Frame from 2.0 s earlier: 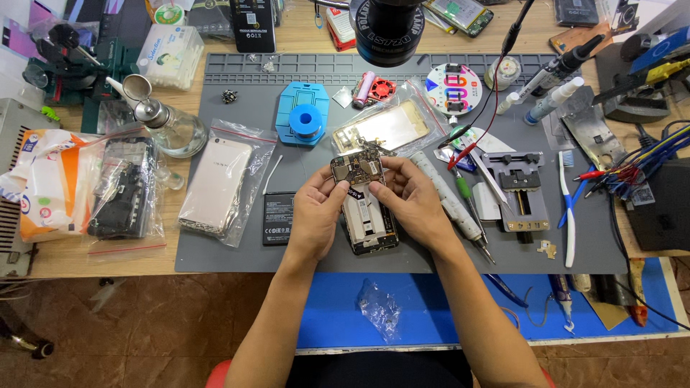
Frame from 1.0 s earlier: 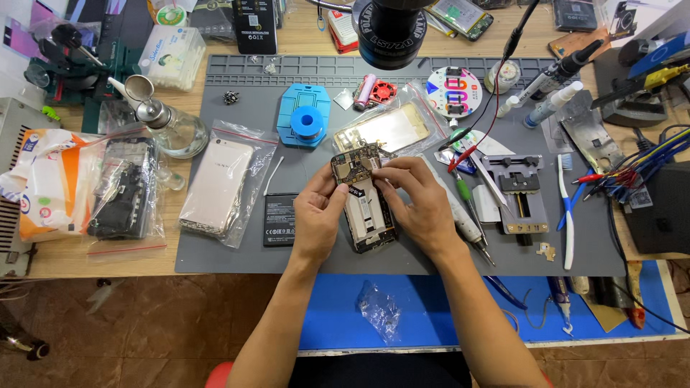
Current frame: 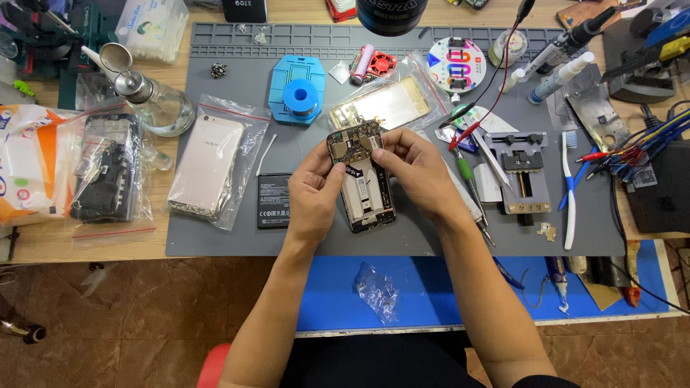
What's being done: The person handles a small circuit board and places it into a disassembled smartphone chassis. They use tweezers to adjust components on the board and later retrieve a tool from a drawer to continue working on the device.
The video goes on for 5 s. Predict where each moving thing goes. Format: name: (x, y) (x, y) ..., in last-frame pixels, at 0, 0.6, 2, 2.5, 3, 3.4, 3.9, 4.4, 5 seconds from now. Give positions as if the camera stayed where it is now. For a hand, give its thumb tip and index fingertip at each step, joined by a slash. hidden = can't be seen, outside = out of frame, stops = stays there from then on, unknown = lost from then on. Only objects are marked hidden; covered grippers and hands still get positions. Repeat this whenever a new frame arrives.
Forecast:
small phone circuit board: (355, 143) (354, 142) (353, 136) (345, 143) (334, 146) (337, 148) (349, 145) stops
left hand: (345, 163)/(344, 130) (346, 163)/(343, 130) (349, 150)/(337, 122) (351, 150)/(343, 131) (351, 150)/(343, 135) (349, 159)/(336, 141) (358, 163)/(352, 141) stops
right hand: (372, 152)/(373, 142) (374, 150)/(374, 140) (412, 178)/(407, 185) unknown

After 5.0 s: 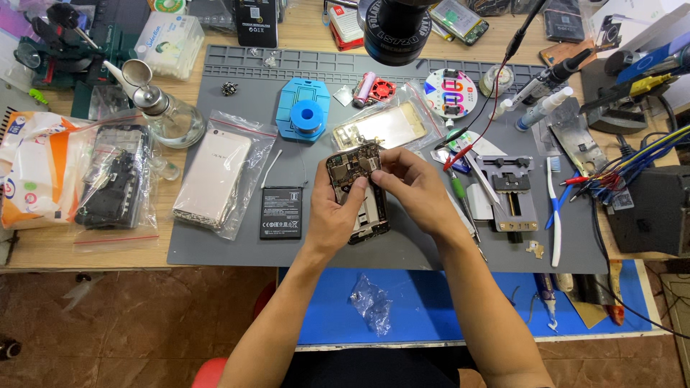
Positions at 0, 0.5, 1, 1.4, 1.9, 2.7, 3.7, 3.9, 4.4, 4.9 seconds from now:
metal tweezers: (481, 179) (481, 179) (481, 179) (481, 179) (481, 179) (481, 179) (481, 179) (481, 179) (503, 172) (526, 165)
left hand: (359, 179)/(355, 158) (359, 182)/(357, 162) (356, 174)/(354, 152) (357, 174)/(350, 148) (358, 176)/(353, 151) (363, 178)/(362, 157) (370, 181)/(370, 160) (366, 182)/(365, 159) (359, 166)/(353, 156) (366, 155)/(375, 152)
right hand: (372, 174)/(372, 160) (373, 175)/(371, 159) (365, 170)/(365, 151) (384, 164)/(376, 154) (375, 173)/(375, 158) (378, 174)/(380, 163) (383, 169)/(384, 161) (378, 169)/(378, 162) (465, 160)/(472, 154) (530, 182)/(530, 188)

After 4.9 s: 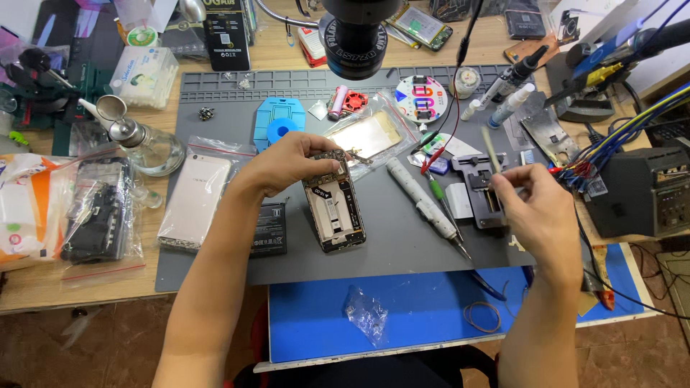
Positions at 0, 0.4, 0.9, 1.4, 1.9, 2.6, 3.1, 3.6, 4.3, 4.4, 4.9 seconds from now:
metal tweezers: (493, 162) (438, 158) (400, 147) (396, 143) (394, 138) (385, 181) (395, 163) (395, 152) (395, 154) (395, 153) (392, 149)
left hand: (338, 167)/(348, 162) (336, 167)/(343, 154) (339, 164)/(345, 150) (339, 164)/(343, 150) (338, 154)/(344, 152) (339, 152)/(346, 153) (339, 152)/(347, 152) (334, 161)/(341, 159) stops
right hand: (498, 178)/(501, 183) (417, 167)/(426, 144) (381, 152)/(385, 145) (378, 149)/(382, 143) (373, 150)/(378, 142) (358, 173)/(370, 168) (371, 162)/(380, 157) (371, 158)/(377, 152) (367, 160)/(375, 152) (366, 160)/(374, 152) (362, 155)/(372, 147)

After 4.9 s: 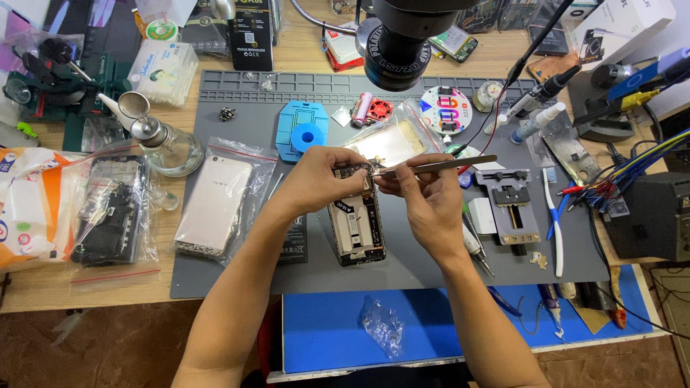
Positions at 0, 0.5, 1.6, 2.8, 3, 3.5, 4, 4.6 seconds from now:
metal tweezers: (438, 166) (437, 166) (422, 200) (431, 190) stops
right hand: (400, 169)/(409, 160) (405, 168)/(411, 160) (394, 188)/(398, 184) (396, 183)/(398, 178) stops

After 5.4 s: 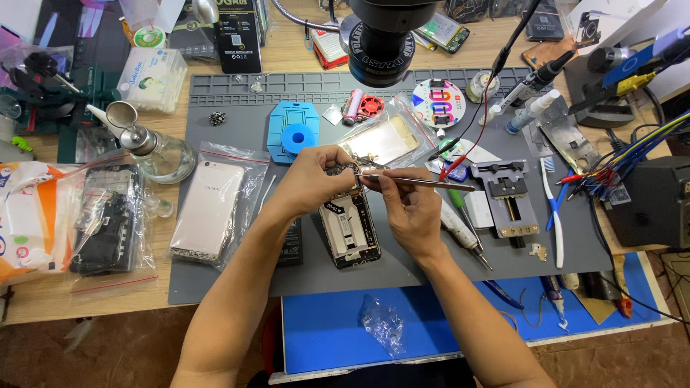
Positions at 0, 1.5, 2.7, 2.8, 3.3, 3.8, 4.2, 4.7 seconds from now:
right hand: (381, 177)/(385, 172) (399, 178)/(400, 171) (396, 178)/(395, 172) stops

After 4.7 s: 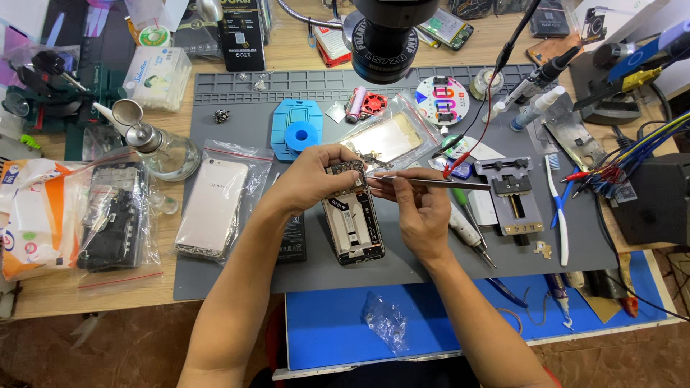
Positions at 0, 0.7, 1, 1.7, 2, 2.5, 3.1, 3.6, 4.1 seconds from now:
metal tweezers: (430, 182) (427, 183) (434, 179) (427, 172) stops

